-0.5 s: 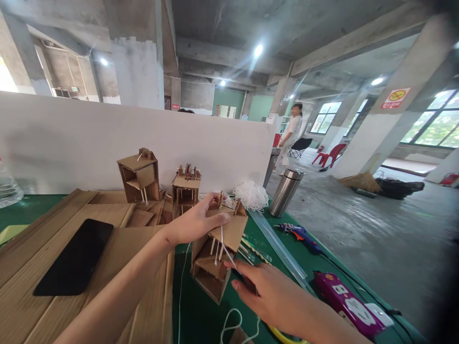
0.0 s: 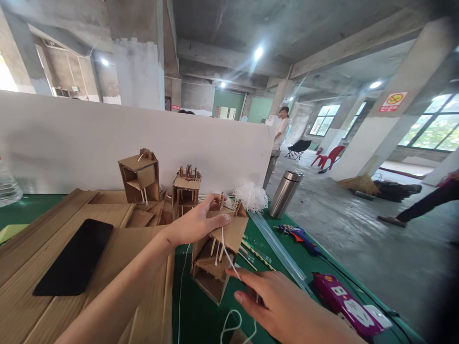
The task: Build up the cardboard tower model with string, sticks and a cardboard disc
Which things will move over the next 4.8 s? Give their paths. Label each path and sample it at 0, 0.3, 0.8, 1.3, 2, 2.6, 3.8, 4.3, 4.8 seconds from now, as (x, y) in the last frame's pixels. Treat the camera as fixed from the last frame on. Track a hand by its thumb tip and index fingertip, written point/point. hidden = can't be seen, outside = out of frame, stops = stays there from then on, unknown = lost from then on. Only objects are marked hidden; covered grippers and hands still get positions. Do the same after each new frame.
cardboard tower with two upright tabs: (217, 248) (216, 250) (217, 250) (216, 250) (217, 249) (219, 251) (215, 237) (215, 242) (217, 244)
length of white string: (237, 274) (252, 261) (284, 232) (285, 239) (236, 262) stops
left hand: (232, 215)/(230, 203) (232, 214)/(229, 201) (231, 212)/(229, 201) (235, 216)/(225, 199) (235, 219)/(231, 200) (232, 216)/(227, 196) (205, 239)/(211, 187) (208, 235)/(211, 190) (215, 206)/(217, 191)

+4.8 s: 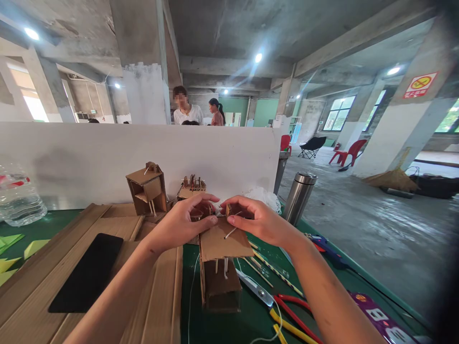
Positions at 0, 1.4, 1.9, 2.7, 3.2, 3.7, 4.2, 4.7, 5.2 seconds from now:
cardboard tower with two upright tabs: (222, 260) (221, 258) (222, 254) (223, 253) stops
left hand: (217, 218)/(219, 202) (188, 188)/(193, 184) (144, 171)/(145, 167) (147, 168)/(147, 166) (213, 275)/(210, 234) (216, 275)/(227, 264) (214, 257)/(223, 246) (217, 267)/(221, 245) (213, 270)/(234, 266)

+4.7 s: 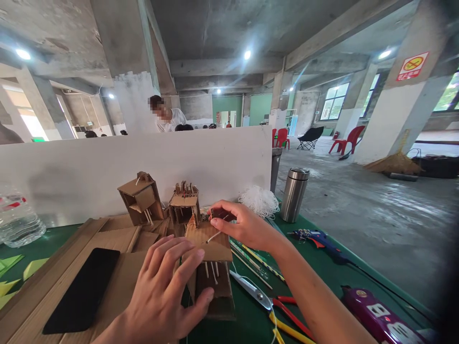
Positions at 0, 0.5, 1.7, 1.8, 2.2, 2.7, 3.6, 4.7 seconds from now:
cardboard tower with two upright tabs: (211, 262) (211, 262) (212, 262) (212, 262) (211, 263) (213, 263) (204, 247) (204, 247)
small cardboard piece: hidden hidden hidden hidden hidden hidden outside (218, 213)
left hand: (204, 279)/(205, 256) (203, 280)/(223, 275) (198, 261)/(205, 246) (201, 263)/(207, 250) (205, 274)/(215, 262) (204, 279)/(206, 258) (186, 222)/(188, 202) (208, 214)/(217, 201)
right hand: (211, 222)/(208, 219) (211, 220)/(207, 218) (212, 222)/(208, 218) (212, 222)/(207, 218) (211, 221)/(206, 217) (213, 223)/(209, 217) outside/(266, 338) (222, 223)/(218, 208)

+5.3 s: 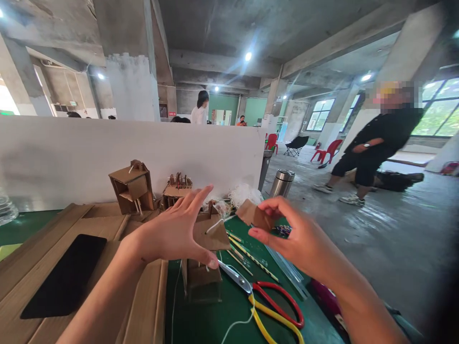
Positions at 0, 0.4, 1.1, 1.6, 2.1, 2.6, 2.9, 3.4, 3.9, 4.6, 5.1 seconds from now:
small cardboard piece: (252, 216) (248, 311) (225, 303) (224, 304) (228, 301) (233, 298) (232, 304) (230, 325) (229, 323) (234, 319) (231, 283)
yellow patterned pencil: (253, 259) (253, 259) (253, 259) (253, 259) (253, 259) (253, 259) (253, 259) (253, 259) (252, 257) (292, 243) (265, 279)
left hand: (218, 264)/(210, 184) (213, 249)/(217, 188) (207, 243)/(210, 187) unknown
right hand: (247, 229)/(255, 217) (252, 322)/(247, 300) (234, 317)/(227, 291) (232, 320)/(226, 292) (237, 307)/(227, 296) (237, 307)/(229, 285) (238, 317)/(228, 295) (242, 296)/(240, 308) (268, 268)/(267, 272) (258, 233)/(255, 233) (235, 265)/(233, 279)

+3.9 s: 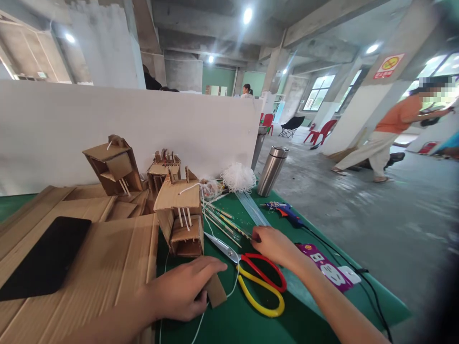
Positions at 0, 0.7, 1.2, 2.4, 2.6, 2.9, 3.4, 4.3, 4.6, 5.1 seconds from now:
small cardboard piece: (215, 290) (220, 286) (218, 257) (208, 254) (208, 253) (209, 253) (210, 253) stops
yellow patterned pencil: (240, 231) (282, 217) (254, 255) (251, 250) (249, 253) (250, 253) (249, 252) (246, 256) stops
left hand: (200, 296)/(228, 271) (216, 315)/(227, 272) (211, 274)/(212, 256) (201, 275)/(203, 255) (197, 271)/(202, 253) (197, 270)/(203, 253) (198, 272)/(205, 255) (200, 269)/(207, 255) (201, 269)/(208, 255) (200, 270)/(210, 258)
right hand: (255, 241)/(254, 244) (246, 208)/(244, 208) (222, 240)/(220, 253) (223, 229)/(220, 229) (221, 231)/(218, 232) (222, 231)/(219, 234) (222, 233)/(219, 234) (221, 247)/(215, 243) stops

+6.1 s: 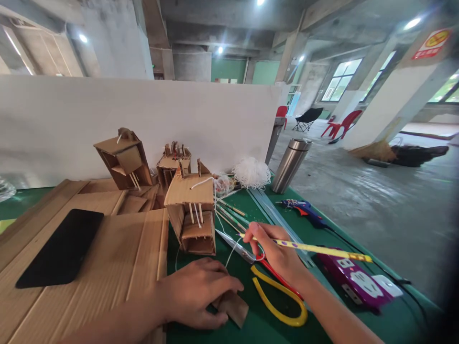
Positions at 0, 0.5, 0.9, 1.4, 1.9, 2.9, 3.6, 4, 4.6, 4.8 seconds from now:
small cardboard piece: (234, 307) (229, 304) (232, 312) stops
yellow patterned pencil: (305, 247) (296, 281) (291, 288) (298, 302) (293, 307) (292, 303) (299, 308) (298, 311) (295, 309) (294, 308)
left hand: (226, 320)/(244, 294) (215, 313)/(239, 293) (217, 311)/(233, 299) (217, 308)/(233, 305) (219, 305)/(233, 307) (218, 304)/(234, 303) (218, 304)/(230, 301) stops
right hand: (249, 223)/(243, 243) (240, 272)/(244, 307) (226, 284)/(245, 307) (237, 285)/(244, 317) (226, 297)/(249, 326) (229, 294)/(254, 325) (230, 288)/(255, 320) stops

